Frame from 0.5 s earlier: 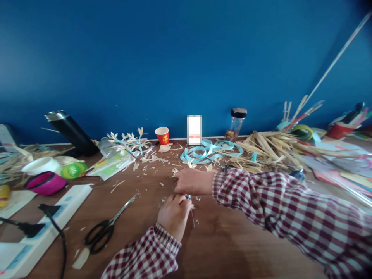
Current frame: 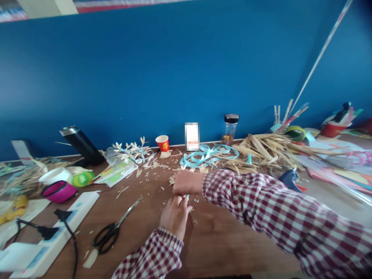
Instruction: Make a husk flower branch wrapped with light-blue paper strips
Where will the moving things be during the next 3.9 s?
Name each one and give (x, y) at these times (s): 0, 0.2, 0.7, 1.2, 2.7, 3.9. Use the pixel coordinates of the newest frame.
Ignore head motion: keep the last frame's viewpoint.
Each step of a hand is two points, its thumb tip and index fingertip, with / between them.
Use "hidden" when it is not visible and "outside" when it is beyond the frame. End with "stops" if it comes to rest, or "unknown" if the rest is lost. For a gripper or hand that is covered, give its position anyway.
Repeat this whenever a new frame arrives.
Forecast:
husk flower branch with blue-wrapped stems: (187, 197) (186, 196) (184, 185) (186, 186) (196, 176) (194, 177)
light-blue paper strip: hidden hidden (181, 188) (181, 190) (192, 180) (186, 176)
left hand: (186, 205)/(187, 197) (186, 206)/(186, 197) (186, 205)/(186, 199) (186, 206)/(185, 200) (197, 186)/(194, 185) (193, 184)/(188, 183)
right hand: (182, 192)/(182, 194) (182, 192)/(182, 194) (185, 181)/(181, 182) (189, 186)/(191, 191) (193, 181)/(195, 177) (194, 181)/(194, 180)

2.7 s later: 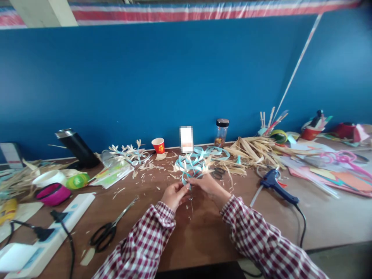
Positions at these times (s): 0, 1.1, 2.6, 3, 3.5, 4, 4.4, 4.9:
light-blue paper strip: (187, 179) (180, 175) (184, 180) (189, 185) (188, 187) (188, 187) (188, 189) (187, 191)
left hand: (191, 185)/(188, 184) (187, 183)/(183, 182) (191, 190)/(186, 187) (194, 193)/(191, 190) (190, 187)/(188, 186) stops
right hand: (187, 179)/(189, 176) (188, 179)/(188, 179) (188, 181)/(189, 179) (189, 179)/(191, 177) (188, 181)/(186, 184) (189, 185)/(187, 185) (190, 187)/(188, 190) (189, 191)/(188, 190)

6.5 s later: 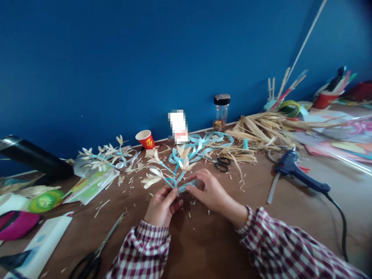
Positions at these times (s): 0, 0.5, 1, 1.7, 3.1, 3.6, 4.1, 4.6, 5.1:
husk flower branch with blue-wrapped stems: (175, 180) (174, 178) (175, 179) (177, 180) (183, 186) stops
light-blue paper strip: (187, 185) (182, 182) (183, 180) (185, 190) (197, 191) (196, 193) (196, 196) stops
left hand: (180, 189)/(177, 185) (180, 187)/(178, 184) (182, 188)/(179, 186) (184, 189)/(181, 187) (190, 194)/(187, 196) (189, 194)/(186, 195) (189, 196)/(187, 198) (189, 194)/(188, 193) (189, 195)/(188, 195)
right hand: (190, 187)/(188, 183) (183, 188)/(182, 194) (183, 191)/(186, 196) (190, 184)/(185, 187) (191, 199)/(191, 203) (191, 199)/(192, 205) (191, 201)/(189, 205) (192, 199)/(193, 206) (190, 199)/(187, 205)

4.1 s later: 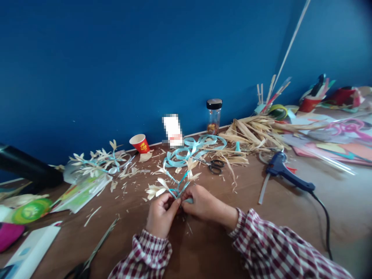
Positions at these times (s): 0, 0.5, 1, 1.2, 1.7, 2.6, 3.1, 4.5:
husk flower branch with blue-wrapped stems: (177, 190) (177, 188) (177, 189) (179, 184) (178, 183) (178, 184) (178, 182) (182, 174)
light-blue paper strip: (189, 200) (189, 197) (188, 199) (189, 195) (189, 194) (190, 194) (189, 192) (186, 191)
left hand: (183, 200)/(180, 202) (182, 197)/(181, 197) (183, 199)/(182, 199) (181, 197)/(178, 186) (180, 197)/(176, 186) (180, 198)/(180, 192) (180, 197)/(179, 191) (185, 199)/(185, 196)
right hand: (185, 204)/(183, 208) (185, 203)/(187, 210) (184, 203)/(181, 209) (184, 197)/(183, 201) (183, 194)/(182, 197) (183, 194)/(181, 199) (179, 192)/(184, 201) (183, 185)/(186, 192)

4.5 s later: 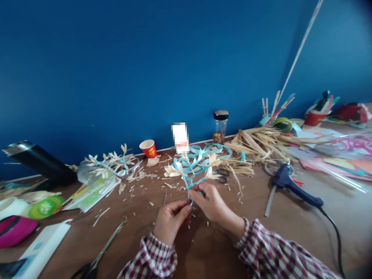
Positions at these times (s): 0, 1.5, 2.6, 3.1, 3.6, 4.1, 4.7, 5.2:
husk flower branch with blue-wrapped stems: (189, 181) (188, 182) (190, 180) (192, 178) (193, 178) (183, 187) (183, 192) (179, 187)
light-blue paper strip: (194, 198) (192, 198) (193, 196) (195, 195) (196, 193) (189, 195) (189, 198) (188, 203)
left hand: (192, 206)/(192, 202) (190, 208)/(191, 206) (196, 209)/(198, 206) (198, 213)/(199, 217) (199, 213)/(201, 220) (187, 202)/(188, 195) (187, 202)/(189, 199) (183, 201)/(182, 200)
right hand: (190, 191)/(193, 199) (188, 193)/(190, 201) (192, 190)/(194, 196) (194, 185)/(198, 194) (195, 183)/(199, 191) (185, 198)/(188, 203) (187, 201)/(186, 208) (195, 202)/(196, 206)

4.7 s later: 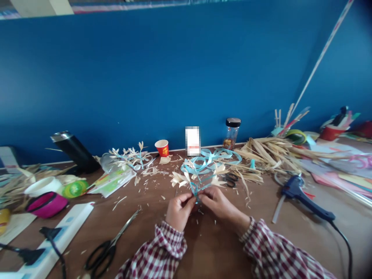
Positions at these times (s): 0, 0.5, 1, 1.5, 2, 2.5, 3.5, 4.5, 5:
husk flower branch with blue-wrapped stems: (195, 188) (191, 184) (196, 186) (200, 192) (201, 195) (201, 196) (203, 197) (208, 202) (207, 202)
light-blue paper strip: (200, 195) (200, 199) (208, 201) (207, 208) (208, 211) (211, 213) (213, 217) (222, 212) (215, 212)
left hand: (198, 198)/(199, 196) (195, 197)/(192, 197) (199, 200)/(196, 197) (203, 203)/(200, 201) (204, 208)/(203, 203) (206, 208)/(203, 204) (211, 211)/(206, 211) (212, 215)/(208, 211) (210, 214)/(208, 213)
right hand: (199, 197)/(197, 203) (206, 198)/(206, 203) (212, 205)/(213, 205) (211, 210)/(216, 216) (216, 214)/(220, 220) (220, 216)/(222, 220) (223, 222)/(227, 228) (234, 209)/(233, 205) (221, 226)/(216, 225)

